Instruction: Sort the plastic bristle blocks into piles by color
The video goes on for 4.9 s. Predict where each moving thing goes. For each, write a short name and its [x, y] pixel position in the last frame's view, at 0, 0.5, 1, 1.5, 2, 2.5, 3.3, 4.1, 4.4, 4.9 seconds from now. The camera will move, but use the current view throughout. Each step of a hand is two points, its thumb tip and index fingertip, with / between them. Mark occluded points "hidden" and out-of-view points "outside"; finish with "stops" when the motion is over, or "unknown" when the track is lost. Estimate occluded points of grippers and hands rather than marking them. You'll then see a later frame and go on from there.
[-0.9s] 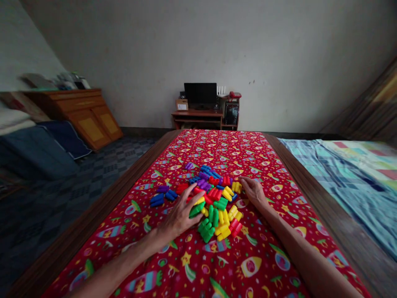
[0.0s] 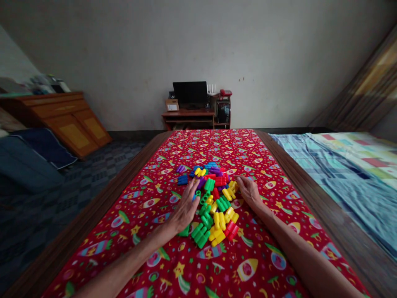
left hand: [196, 197]/[196, 180] [208, 159]/[213, 164] [228, 266]/[242, 245] [208, 179]/[210, 167] [202, 173]/[205, 166] [188, 169]/[191, 168] [199, 176]/[197, 178] [215, 176]/[220, 174] [222, 233]/[229, 209] [200, 215]/[208, 199]
right hand: [237, 178]/[232, 179] [238, 175]/[233, 176] [240, 175]/[231, 175] [236, 176]/[231, 171] [232, 176]/[224, 177] [229, 171]/[229, 172] [222, 175]/[223, 178] [230, 165]/[219, 172] [228, 165]/[221, 171] [232, 164]/[225, 170]

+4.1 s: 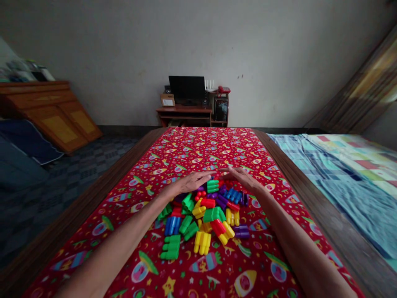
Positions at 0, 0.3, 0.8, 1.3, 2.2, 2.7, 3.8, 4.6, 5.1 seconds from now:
green plastic block: hidden hidden hidden [212, 182] [210, 179] [209, 177] [264, 162] stops
green plastic block: hidden hidden hidden hidden hidden hidden hidden [198, 185] [263, 160]
purple plastic block: [241, 232] [241, 232] [241, 232] [241, 238] [232, 230] [235, 226] stops
yellow plastic block: hidden hidden hidden [198, 226] [204, 228] [205, 234] stops
heap of colorful plastic blocks: [205, 212] [202, 209] [202, 202] stops
left hand: [212, 178]/[217, 176] [219, 243]/[227, 216] [194, 223]/[204, 205] [191, 237]/[183, 194] [199, 222]/[204, 192] [179, 178]/[185, 174] stops
right hand: [228, 168]/[216, 173] [226, 167]/[218, 172] [230, 166]/[222, 172] [222, 197]/[220, 183] [224, 200]/[220, 182] [211, 177]/[208, 174] [271, 163]/[270, 163] [201, 189]/[197, 183] [262, 165]/[263, 165]

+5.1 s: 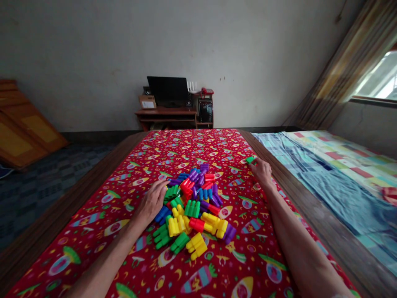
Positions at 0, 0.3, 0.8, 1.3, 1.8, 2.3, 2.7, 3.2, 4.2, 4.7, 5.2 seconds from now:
purple plastic block: [204, 168] [204, 168] [201, 169] [209, 162] [218, 159] stops
purple plastic block: hidden hidden hidden hidden [195, 174] [213, 162] [223, 160] [220, 163] stops
purple plastic block: hidden hidden hidden hidden hidden [207, 164] [209, 169] [207, 170] [226, 158] stops
blue plastic block: hidden hidden hidden hidden hidden [194, 173] [194, 173] [194, 173] [194, 173] [196, 174] [226, 177]
right hand: [250, 165]/[251, 164] [241, 159]/[239, 158] [202, 174]/[197, 170] [212, 167]/[209, 164] [201, 176]/[195, 174] [218, 162]/[217, 167] [227, 160]/[225, 162] [208, 172]/[205, 170] [229, 154]/[225, 153] [198, 177]/[193, 170] [227, 170]/[227, 170]

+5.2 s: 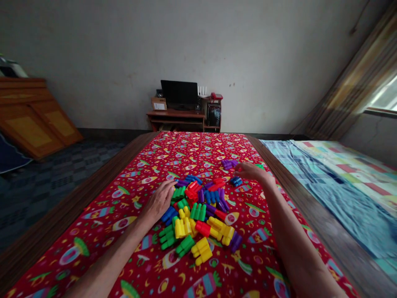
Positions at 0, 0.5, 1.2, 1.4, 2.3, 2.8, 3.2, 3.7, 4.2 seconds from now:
blue plastic block: hidden [200, 179] [220, 169] [238, 183] [237, 191] stops
red plastic block: [218, 181] [218, 181] [218, 181] [218, 181] [251, 174] [270, 187] stops
red plastic block: hidden hidden hidden hidden [213, 191] [213, 191] [230, 183] [264, 192] [237, 200]
blue plastic block: hidden hidden hidden hidden hidden [213, 199] [221, 180] [258, 186] [224, 199]
left hand: [174, 188]/[179, 183] [173, 188]/[178, 183] [175, 189]/[181, 184] [175, 189]/[181, 184] [175, 189]/[181, 185] [175, 189]/[181, 184] [175, 189]/[180, 184] [175, 189]/[181, 184] [193, 198]/[199, 184]
right hand: [235, 174]/[235, 175] [200, 180]/[197, 176] [219, 174]/[223, 180] [237, 187]/[237, 188] [247, 176]/[243, 173] [232, 188]/[223, 186] [232, 184]/[231, 183] [263, 193]/[263, 196] [239, 202]/[236, 199]

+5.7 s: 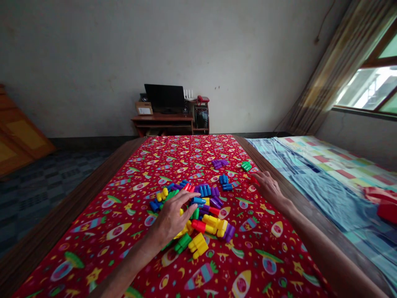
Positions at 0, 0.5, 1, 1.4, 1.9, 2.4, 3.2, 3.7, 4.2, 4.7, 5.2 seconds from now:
blue plastic block: [198, 201] [201, 205] [228, 182] [224, 183] hidden hidden hidden hidden hidden hidden hidden
blue plastic block: [205, 191] [205, 191] [205, 191] [205, 191] [202, 188] [217, 182] stops
purple plastic block: hidden hidden [215, 193] [215, 193] [215, 193] [215, 193] [216, 169] [218, 161] [216, 162] hidden hidden
purple plastic block: hidden hidden hidden hidden hidden [202, 184] [202, 184] [202, 184] [200, 184] [219, 160] [217, 160]
purple plastic block: [216, 202] [216, 202] [216, 202] [216, 202] [216, 202] [216, 202] [216, 202] [216, 202] [216, 202] [216, 202] [214, 194]
heap of colorful plastic blocks: [190, 214] [190, 214] [188, 217] [186, 216] [182, 217] stops
left hand: [196, 203]/[201, 197] [197, 206]/[200, 193] [208, 225]/[214, 208] [202, 223]/[205, 211] [197, 224]/[199, 212] [195, 225]/[198, 215] stops
right hand: [253, 184]/[250, 181] [205, 210]/[202, 209] [225, 182]/[227, 183] [223, 181]/[222, 184] [209, 189]/[202, 188] [222, 181]/[217, 182] [218, 169]/[213, 165] [223, 157]/[220, 161] [202, 185]/[196, 186] [223, 159]/[220, 154] [210, 193]/[208, 194]

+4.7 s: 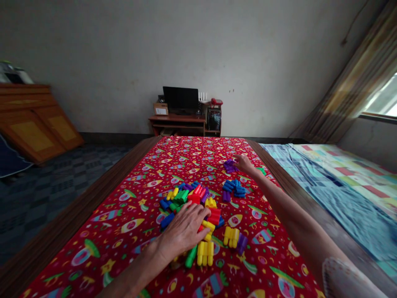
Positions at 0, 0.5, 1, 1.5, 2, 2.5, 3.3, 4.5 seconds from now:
purple plastic block: [226, 196] [226, 193] [225, 191] [235, 164] [235, 165] hidden hidden hidden
purple plastic block: [242, 243] [242, 243] [242, 243] [242, 243] [242, 243] [234, 199] [228, 162] [218, 167]
yellow plastic block: [231, 237] [231, 237] [231, 237] [231, 237] [231, 237] [231, 237] [227, 246] [231, 180]
left hand: [206, 228]/[209, 217] [207, 228]/[208, 218] [207, 228]/[208, 220] [207, 229]/[209, 219] [207, 228]/[208, 220] [220, 236]/[220, 221] [229, 259]/[227, 249] [204, 209]/[209, 206]
right hand: [236, 162]/[233, 157] [222, 197]/[220, 198] [230, 187]/[226, 189] [240, 161]/[237, 163] [237, 179]/[235, 181] [244, 233]/[232, 222] [230, 162]/[228, 163] [239, 181]/[231, 181]

